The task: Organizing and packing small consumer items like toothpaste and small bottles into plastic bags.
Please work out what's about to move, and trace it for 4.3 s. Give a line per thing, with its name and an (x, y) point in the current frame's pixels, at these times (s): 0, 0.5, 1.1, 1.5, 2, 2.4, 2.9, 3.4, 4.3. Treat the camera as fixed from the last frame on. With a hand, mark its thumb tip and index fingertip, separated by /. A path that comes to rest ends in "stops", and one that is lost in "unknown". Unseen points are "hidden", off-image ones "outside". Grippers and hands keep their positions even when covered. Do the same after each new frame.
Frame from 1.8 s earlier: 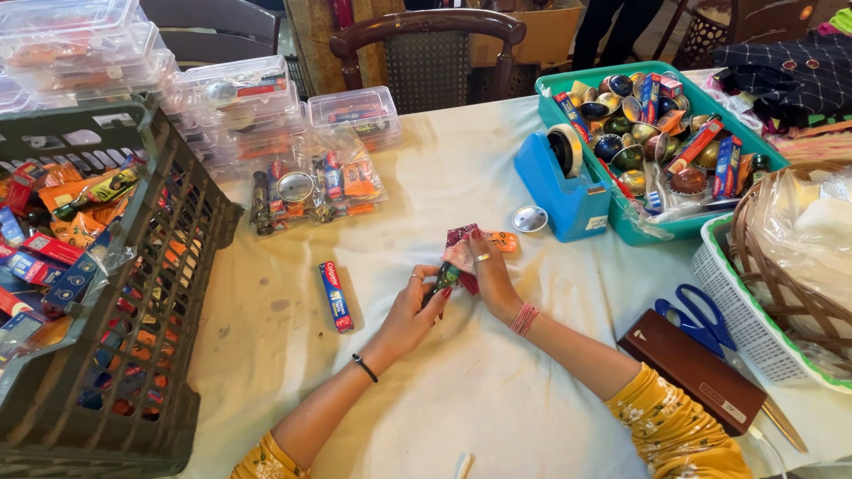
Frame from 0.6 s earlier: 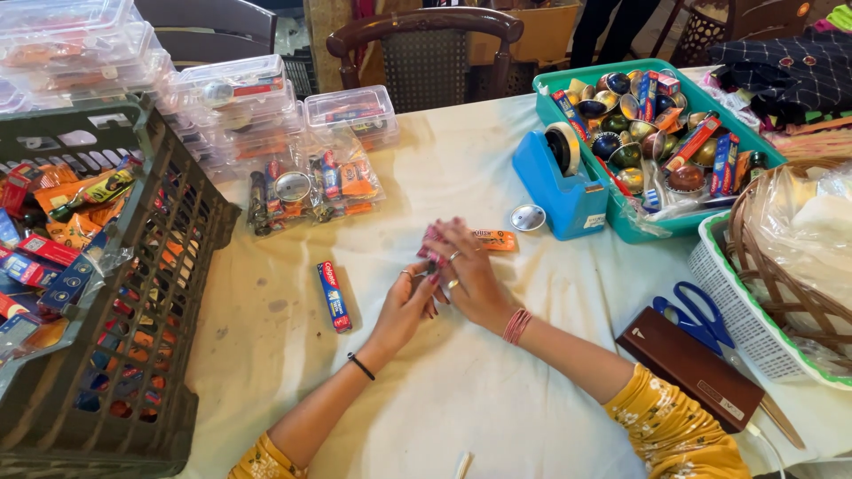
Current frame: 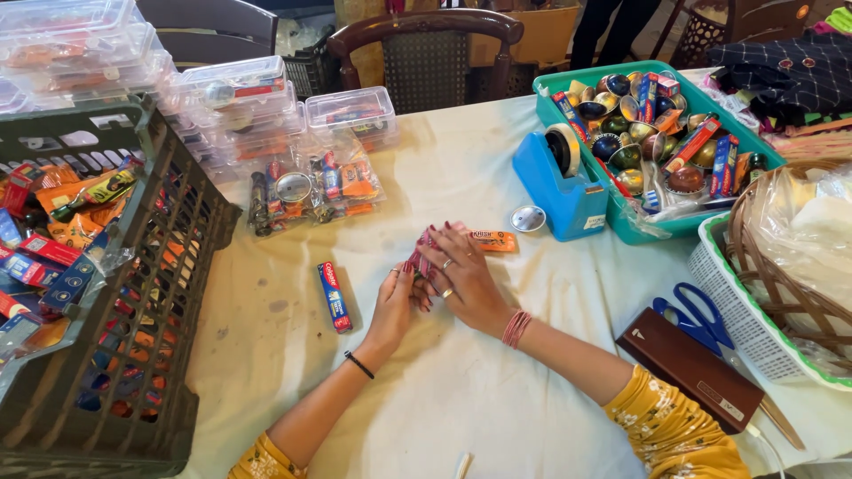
small dark green bottle: hidden hidden (410, 262) (413, 255) (416, 248) (421, 247) (417, 259) (419, 263) (412, 254)
red patterned cloth: (426, 254) (420, 261) (433, 247) (435, 246) (416, 260) (417, 258) (439, 237) (437, 250) (435, 269)
left hand: (406, 267)/(424, 274) (397, 267)/(412, 269) (391, 266)/(408, 257) (393, 265)/(408, 257) (393, 266)/(405, 256) (393, 266)/(406, 259) (394, 266)/(411, 258) (393, 262)/(414, 260) (423, 274)/(421, 258)
right hand: (446, 272)/(424, 241) (432, 286)/(411, 255) (429, 277)/(427, 235) (430, 278)/(431, 236) (417, 308)/(406, 263) (415, 317)/(404, 268) (434, 270)/(423, 238) (446, 266)/(431, 232) (435, 279)/(428, 244)

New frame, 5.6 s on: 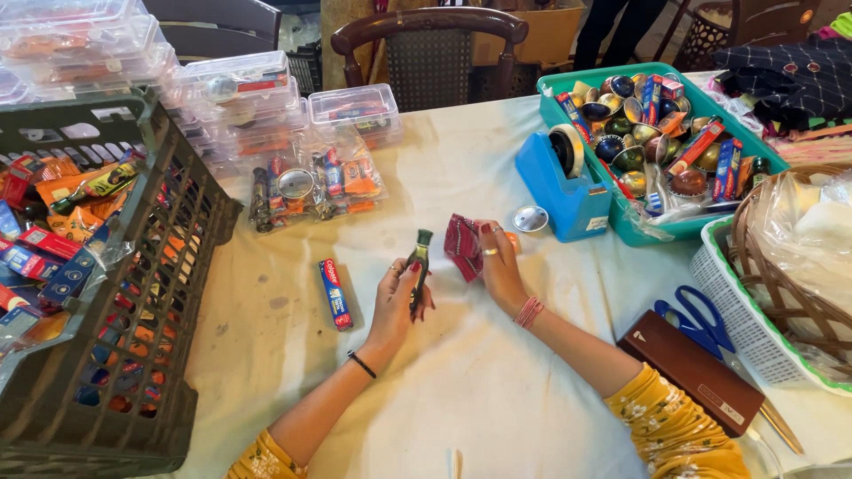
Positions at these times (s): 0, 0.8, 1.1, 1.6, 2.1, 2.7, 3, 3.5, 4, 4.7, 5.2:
small dark green bottle: (418, 266) (437, 284) (440, 286) (447, 284) (433, 282) (413, 265) (414, 258) (421, 281) (421, 277) (441, 301) (448, 293)
red patterned cloth: (463, 246) (458, 272) (454, 271) (458, 272) (439, 250) (418, 264) (421, 273) (428, 261) (428, 270) (442, 262) (462, 252)
left hand: (412, 267)/(423, 277) (446, 283)/(448, 291) (442, 279)/(444, 298) (442, 281)/(443, 295) (431, 278)/(438, 287) (390, 260)/(417, 268) (397, 263)/(418, 268) (408, 265)/(423, 279) (406, 266)/(427, 260) (447, 289)/(441, 292) (462, 308)/(449, 297)
right hand: (483, 230)/(473, 231) (461, 251)/(462, 266) (456, 260)/(453, 270) (460, 252)/(455, 270) (445, 270)/(434, 256) (443, 305)/(413, 266) (430, 304)/(415, 275) (439, 286)/(429, 258) (448, 293)/(429, 261) (452, 260)/(450, 246) (468, 244)/(453, 254)

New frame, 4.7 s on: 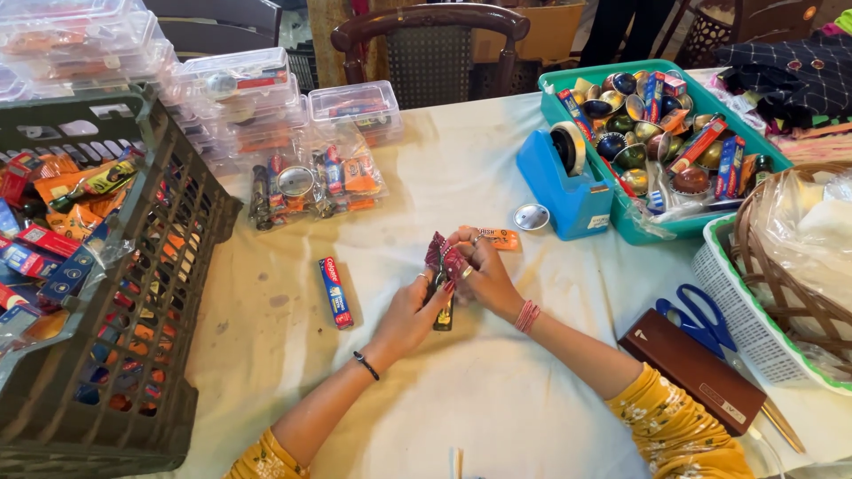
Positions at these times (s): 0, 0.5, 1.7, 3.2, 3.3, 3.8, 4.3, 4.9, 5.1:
small dark green bottle: (443, 298) (451, 290) (446, 261) (471, 252) stops
red patterned cloth: (445, 259) (464, 249) (468, 251) (494, 222) (489, 226) (455, 248) (434, 268) (407, 292) (437, 260)
small Colgate toothpaste box: (335, 291) (335, 291) (335, 291) (339, 294) (370, 270) (418, 269) (416, 293) (422, 280) (417, 287)
left hand: (449, 286)/(443, 290) (464, 306)/(452, 294) (434, 276)/(444, 277) (323, 279)/(342, 265) (355, 292)/(353, 273) (416, 290)/(404, 265) (415, 313)/(402, 293) stops
right hand: (454, 257)/(453, 243) (470, 241)/(456, 251) (479, 234)/(455, 240) (491, 231)/(492, 224) (490, 234)/(494, 220) (462, 256)/(465, 242) (443, 292)/(426, 268) (423, 347)/(408, 296) (439, 305)/(435, 259)

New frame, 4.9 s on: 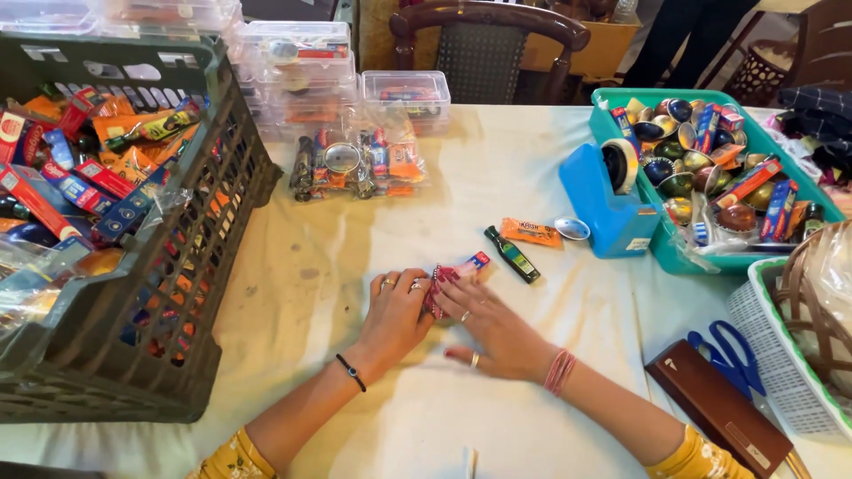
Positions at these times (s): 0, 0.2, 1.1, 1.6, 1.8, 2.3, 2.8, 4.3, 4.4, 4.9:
red patterned cloth: (442, 289) (476, 261) (482, 272) (475, 285) (461, 290) (462, 285) (474, 267) (461, 289) (474, 279) (463, 287)
small Colgate toothpaste box: (459, 278) (453, 285) (456, 292) (452, 298) (450, 290) (461, 282) (453, 285) (465, 285) (457, 292) (463, 287)
left hand: (434, 311)/(431, 288) (441, 310)/(434, 289) (435, 310)/(438, 294) (438, 310)/(433, 289) (436, 314)/(427, 295) (449, 321)/(440, 298) (445, 321)/(435, 298) (447, 320)/(445, 280) stops
right hand: (451, 346)/(443, 292) (472, 306)/(473, 259) (481, 296)/(477, 264) (473, 310)/(474, 286) (464, 329)/(462, 315) (476, 312)/(456, 286) (495, 297)/(464, 268) (474, 323)/(454, 297) (478, 312)/(464, 286) (481, 318)/(453, 290)

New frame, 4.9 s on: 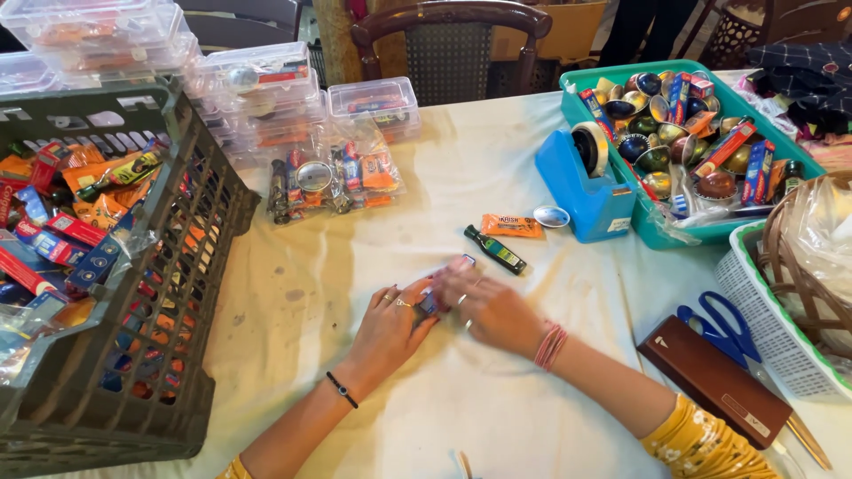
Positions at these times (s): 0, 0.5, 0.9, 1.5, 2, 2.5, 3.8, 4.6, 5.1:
red patterned cloth: (445, 286) (444, 292) (431, 308) (456, 286) (458, 279) (468, 268) (448, 292) (449, 283) hidden
small Colgate toothpaste box: (445, 286) (446, 287) (450, 284) (443, 290) (440, 289) (444, 286) (434, 298) (440, 279) (487, 238)
left hand: (432, 322)/(425, 280) (430, 323)/(426, 280) (427, 324)/(428, 279) (434, 321)/(428, 281) (432, 319)/(426, 280) (429, 314)/(427, 290) (426, 315)/(433, 289) (424, 279)/(428, 265) (439, 241)/(434, 234)
right hand: (467, 314)/(435, 291) (458, 319)/(451, 313) (452, 335)/(440, 325) (469, 314)/(456, 301) (472, 310)/(456, 294) (476, 291)/(461, 272) (462, 307)/(444, 277) (453, 298)/(451, 265) (509, 250)/(535, 245)

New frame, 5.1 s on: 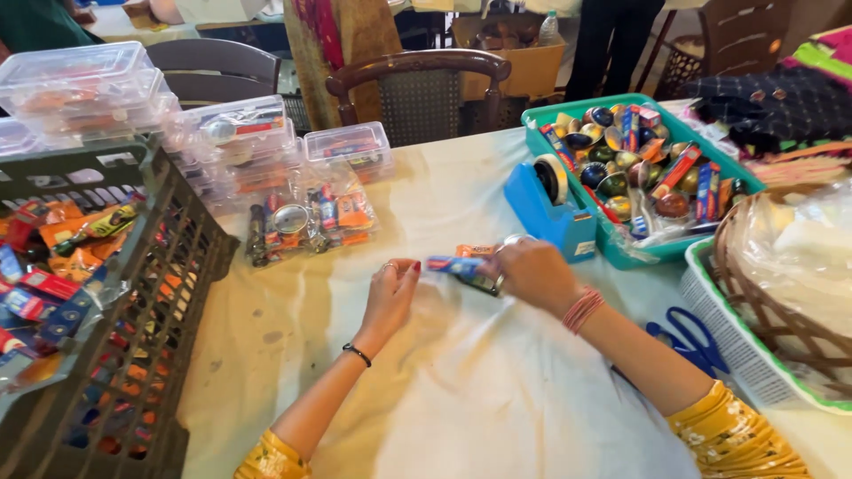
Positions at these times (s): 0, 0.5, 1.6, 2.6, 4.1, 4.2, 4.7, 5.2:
small Colgate toothpaste box: (458, 266) (447, 257) (439, 324) (439, 324) (439, 324) (439, 324) (439, 324) hidden
orange sachet: (479, 251) (467, 251) (463, 314) (463, 314) (463, 314) (463, 314) hidden hidden
small clear plastic bag: hidden hidden hidden outside (481, 144) (418, 216) (384, 283) (388, 281)
left hand: (415, 272)/(410, 265) (447, 302)/(423, 256) (444, 325)/(449, 297) (441, 325)/(445, 295) (444, 315)/(424, 267) (423, 303)/(408, 268) (361, 278)/(368, 261) (366, 279)/(371, 262)
right hand: (481, 277)/(506, 271) (462, 268)/(475, 249) outside outside (557, 133)/(567, 124) (484, 189)/(478, 173) (415, 293)/(423, 288) (426, 362)/(427, 322)

